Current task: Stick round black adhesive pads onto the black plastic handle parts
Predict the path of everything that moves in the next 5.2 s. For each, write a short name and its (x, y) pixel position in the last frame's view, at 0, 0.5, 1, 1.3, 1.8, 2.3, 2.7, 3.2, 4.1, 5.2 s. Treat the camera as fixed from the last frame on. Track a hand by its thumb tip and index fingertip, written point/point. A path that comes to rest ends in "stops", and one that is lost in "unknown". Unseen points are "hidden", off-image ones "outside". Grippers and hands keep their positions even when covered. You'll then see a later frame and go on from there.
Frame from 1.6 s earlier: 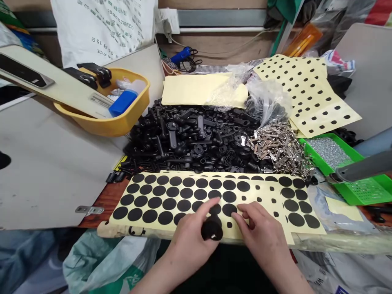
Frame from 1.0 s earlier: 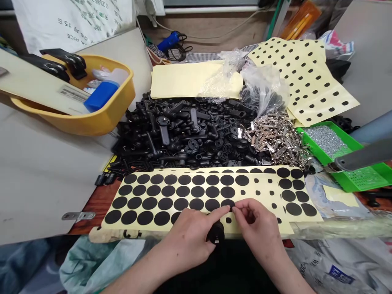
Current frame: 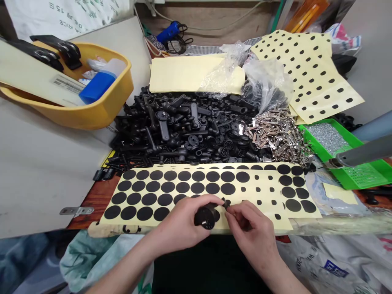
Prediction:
black plastic handle part: (206, 217) (219, 211) (212, 212) (212, 204) (224, 204) (223, 200) stops
round black adhesive pad: (226, 203) (228, 212) (234, 217) (246, 203) (243, 196) (228, 194) stops
left hand: (207, 225)/(227, 206) (212, 212)/(235, 209) (201, 218)/(232, 205) (226, 220)/(230, 190) (230, 200)/(224, 180) stops
right hand: (233, 212)/(229, 220) (233, 217)/(228, 220) (242, 222)/(245, 229) (254, 209)/(255, 211) (251, 194)/(254, 179) (235, 194)/(241, 179) (234, 193)/(240, 179) stops

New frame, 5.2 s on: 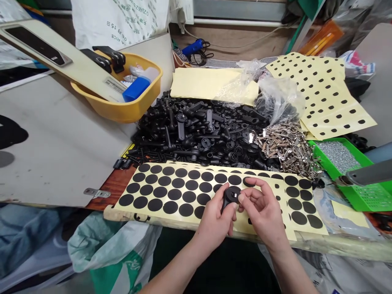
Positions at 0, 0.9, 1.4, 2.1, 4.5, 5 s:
left hand: (236, 203)/(229, 184) (232, 196)/(234, 188) (231, 195)/(234, 189) (230, 200)/(232, 190) unknown
right hand: (239, 193)/(246, 183) (239, 194)/(247, 185) (238, 194)/(246, 184) (233, 202)/(238, 201) (216, 185)/(224, 181) (174, 132)/(178, 134)

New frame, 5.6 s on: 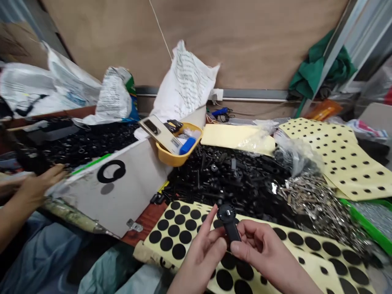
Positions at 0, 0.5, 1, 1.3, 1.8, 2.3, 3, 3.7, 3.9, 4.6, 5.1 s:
black plastic handle part: (229, 223) (229, 250) (253, 291) (253, 287) (254, 288) (243, 268) (256, 265) (257, 257) stops
round black adhesive pad: hidden (265, 260) (265, 260) (265, 260) (263, 257) (264, 261) (268, 270) (292, 253) (286, 252) (264, 245) (264, 245)
left hand: (221, 236)/(215, 209) (240, 243)/(231, 225) outside/(267, 261) (241, 291)/(270, 265) (243, 292)/(268, 267) (248, 283)/(263, 264) (245, 262)/(270, 264) (273, 253)/(263, 232) (267, 251)/(255, 230) (266, 253)/(254, 230) (263, 254)/(253, 229)
right hand: (226, 247)/(238, 248) (280, 277)/(280, 288) (275, 265)/(274, 272) (272, 265)/(272, 270) (272, 270)/(269, 276) (273, 275)/(268, 283) (270, 284)/(266, 284) (301, 262)/(304, 263) (295, 256)/(304, 241) (271, 244)/(277, 233) (272, 243)/(278, 233)

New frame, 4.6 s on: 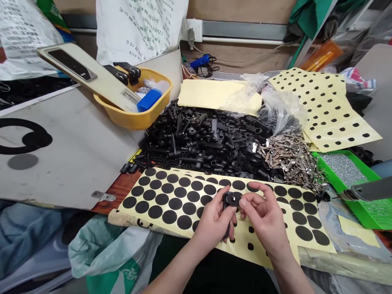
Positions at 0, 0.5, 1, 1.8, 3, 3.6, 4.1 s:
left hand: (236, 204)/(229, 186) (235, 205)/(229, 186) (235, 205)/(229, 186) (236, 207)/(229, 185) (234, 207)/(231, 187) (229, 198)/(232, 188) (230, 199)/(232, 192)

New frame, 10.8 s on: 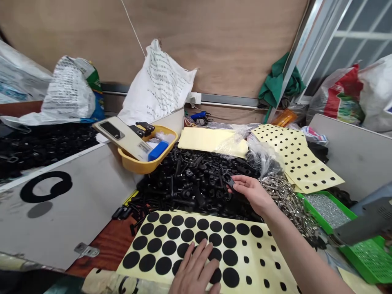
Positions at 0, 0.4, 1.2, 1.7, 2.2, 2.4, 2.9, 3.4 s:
black plastic handle part: (231, 184) (243, 177) (228, 178) (222, 242) (188, 270) (186, 264) (215, 248) (213, 249)
yellow sheet of round black pads: (211, 255) (219, 260) (225, 258) (229, 257) (218, 257) (217, 252) stops
left hand: (212, 276)/(217, 263) outside/(237, 272) unknown
right hand: (230, 184)/(229, 181) (241, 178)/(238, 172) (224, 174)/(225, 173) (230, 263)/(216, 259) (263, 270)/(254, 254) (259, 270)/(250, 254) (247, 280)/(244, 281) (247, 286)/(243, 290)

